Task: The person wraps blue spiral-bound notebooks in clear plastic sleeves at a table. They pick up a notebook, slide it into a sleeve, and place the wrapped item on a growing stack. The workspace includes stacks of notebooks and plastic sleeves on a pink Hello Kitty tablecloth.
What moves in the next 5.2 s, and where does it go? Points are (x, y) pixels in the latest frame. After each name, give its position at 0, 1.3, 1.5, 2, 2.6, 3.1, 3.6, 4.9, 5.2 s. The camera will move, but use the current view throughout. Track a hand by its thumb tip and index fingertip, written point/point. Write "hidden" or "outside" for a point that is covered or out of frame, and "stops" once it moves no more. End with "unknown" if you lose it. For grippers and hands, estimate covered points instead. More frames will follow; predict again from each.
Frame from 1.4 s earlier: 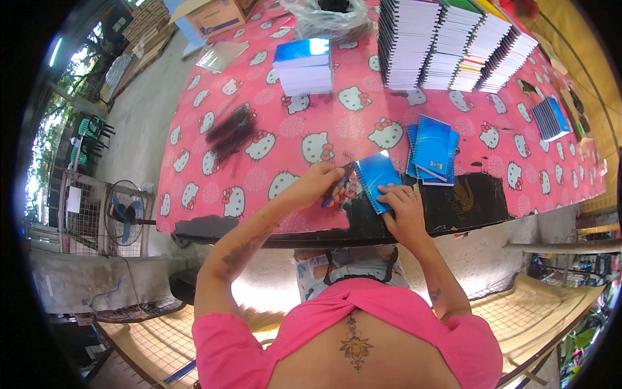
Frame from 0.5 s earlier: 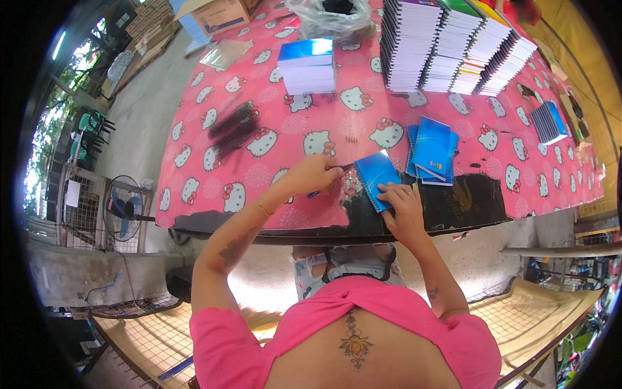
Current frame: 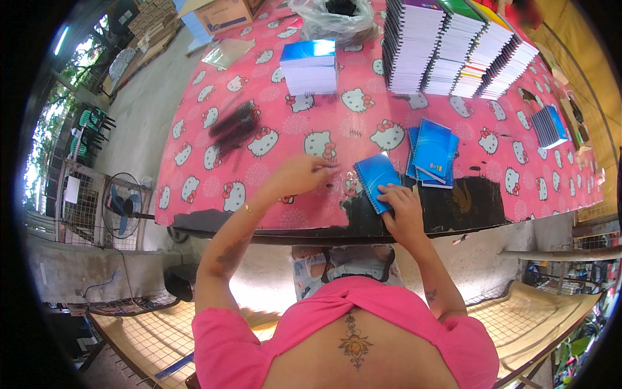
small blue notebook: (379, 181) (418, 151) (443, 119) (442, 144) stops
small blue notebook: (308, 51) (308, 51) (308, 51) (303, 49) (381, 171) (375, 187) (373, 183) stops
left hand: (329, 173)/(327, 167) (389, 145)/(394, 137) (432, 152)/(440, 139) (298, 63)/(299, 51) (359, 168)/(374, 155) (357, 189)/(357, 170) (250, 131)/(246, 127) (331, 169)/(332, 163) (334, 171)/(336, 160)
right hand: (386, 210)/(382, 199) (442, 166)/(449, 150) (466, 174)/(475, 165) (438, 190)/(450, 179) (402, 195)/(420, 179) (379, 194)/(378, 181) (378, 192)/(377, 179) (376, 190)/(374, 177) (375, 192)/(371, 178)

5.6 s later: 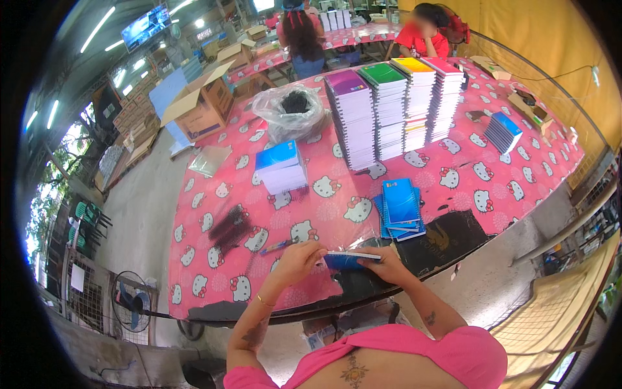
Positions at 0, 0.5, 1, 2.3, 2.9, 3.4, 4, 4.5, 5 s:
small blue notebook: (351, 261) (348, 258) (346, 260) (352, 256) (348, 257) (361, 257) (363, 260) (357, 258) (361, 238)
black spiral binding coil: (316, 252) (324, 245) (323, 247) (336, 247) (343, 249) (365, 251) (369, 254) (361, 250) (348, 246)
left hand: (325, 256)/(325, 249) (328, 246)/(323, 241) (333, 255)/(317, 233) (369, 279)/(349, 244) (376, 285)/(364, 252) (363, 255)/(362, 245) (365, 260)/(365, 250) (358, 258)/(356, 247) (291, 256)/(284, 242)
right hand: (359, 262)/(352, 252) (355, 261)/(351, 250) (353, 260)/(347, 247) (355, 261)/(350, 251) (360, 263)/(355, 251) (365, 262)/(362, 249) (378, 252)/(382, 249) (374, 253)/(373, 244) (370, 269)/(368, 262)

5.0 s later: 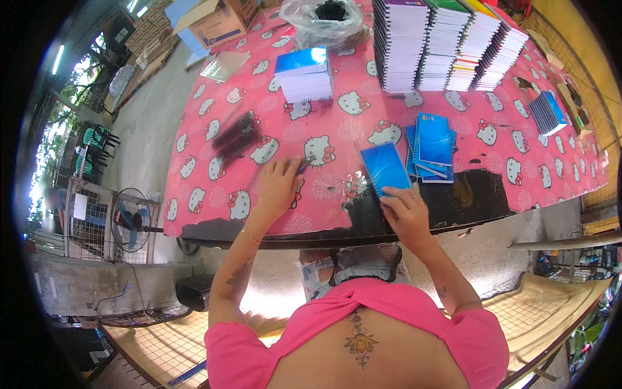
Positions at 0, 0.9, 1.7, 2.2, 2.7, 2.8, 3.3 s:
blue-handled pliers: (299, 166) (342, 183) (314, 161) stops
small blue notebook: (386, 169) (383, 179) (392, 166) (435, 140) stops
small blue notebook: (301, 60) (301, 60) (301, 60) (301, 60) (302, 58) (299, 58) (375, 182)
black spiral binding coil: (369, 174) (367, 182) (389, 164) (419, 138) stops
left hand: (301, 174)/(296, 157) (343, 167)/(348, 179) (349, 144)/(351, 133) (345, 118)/(345, 99) (298, 75)/(302, 65) (297, 75)/(301, 64) (362, 181)/(369, 163)
right hand: (386, 206)/(386, 197) (379, 213)/(379, 206) (405, 187)/(410, 180) (426, 165)/(430, 153) (374, 209)/(373, 199) (373, 210)/(372, 199) (380, 186)/(388, 169)

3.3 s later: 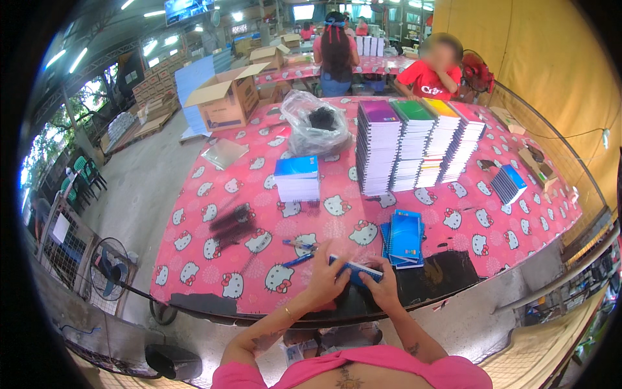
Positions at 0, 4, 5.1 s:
small blue notebook: (357, 270) (327, 264) (351, 271)
left hand: (345, 270)/(351, 256) (192, 288)/(157, 265) (339, 277)/(341, 261)

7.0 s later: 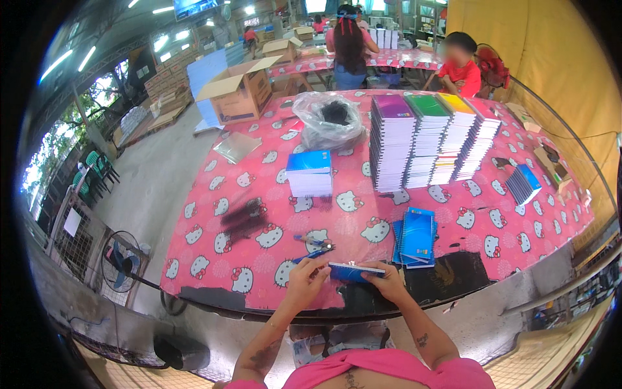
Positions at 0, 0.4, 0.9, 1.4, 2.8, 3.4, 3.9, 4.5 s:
small blue notebook: (355, 272) (352, 277) (351, 282) (346, 289) (354, 289) (347, 288) (338, 281) (356, 286)
black spiral binding coil: (320, 266) (318, 270) (321, 277) (323, 280) (343, 280) (334, 281) (332, 275) (364, 281)
left hand: (326, 270)/(327, 261) (324, 274)/(324, 268) (326, 283)/(324, 273) (326, 288)/(322, 278) (345, 293)/(337, 273) (361, 310)/(346, 278) (367, 306)/(355, 275) (361, 287)/(360, 277)
right hand: (362, 276)/(359, 267) (361, 280)/(357, 271) (358, 283)/(354, 274) (355, 290)/(350, 280) (351, 291)/(347, 281) (350, 293)/(346, 282) (353, 288)/(348, 281) (364, 288)/(365, 278)

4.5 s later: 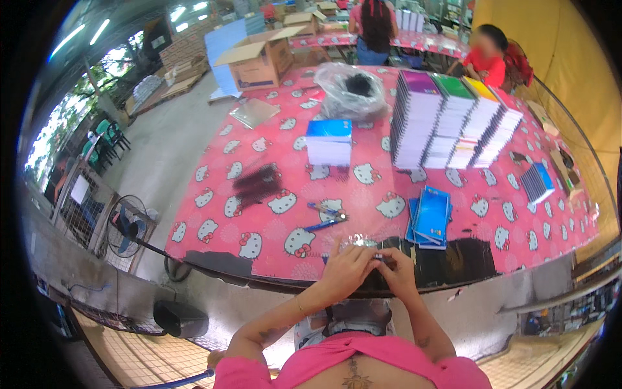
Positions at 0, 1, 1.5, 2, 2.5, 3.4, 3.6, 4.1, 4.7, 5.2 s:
blue-handled pliers: (328, 218) (328, 218) (328, 218) (328, 218) (328, 218) (335, 253) (338, 251) (339, 248) (339, 248) (347, 238)
small blue notebook: (367, 260) (365, 258) (367, 257) (364, 258) (373, 261) (373, 244) stops
black spiral binding coil: (374, 256) (375, 249) (373, 247) (370, 250) (380, 252) (358, 249) stops
left hand: (371, 261)/(371, 251) (371, 262)/(371, 252) (370, 263)/(371, 253) (368, 259)/(370, 250) (374, 256)/(375, 241) (337, 238)/(340, 250) (339, 236)/(343, 249) (344, 234)/(344, 247) (342, 234)/(345, 246) (342, 242)/(336, 234)

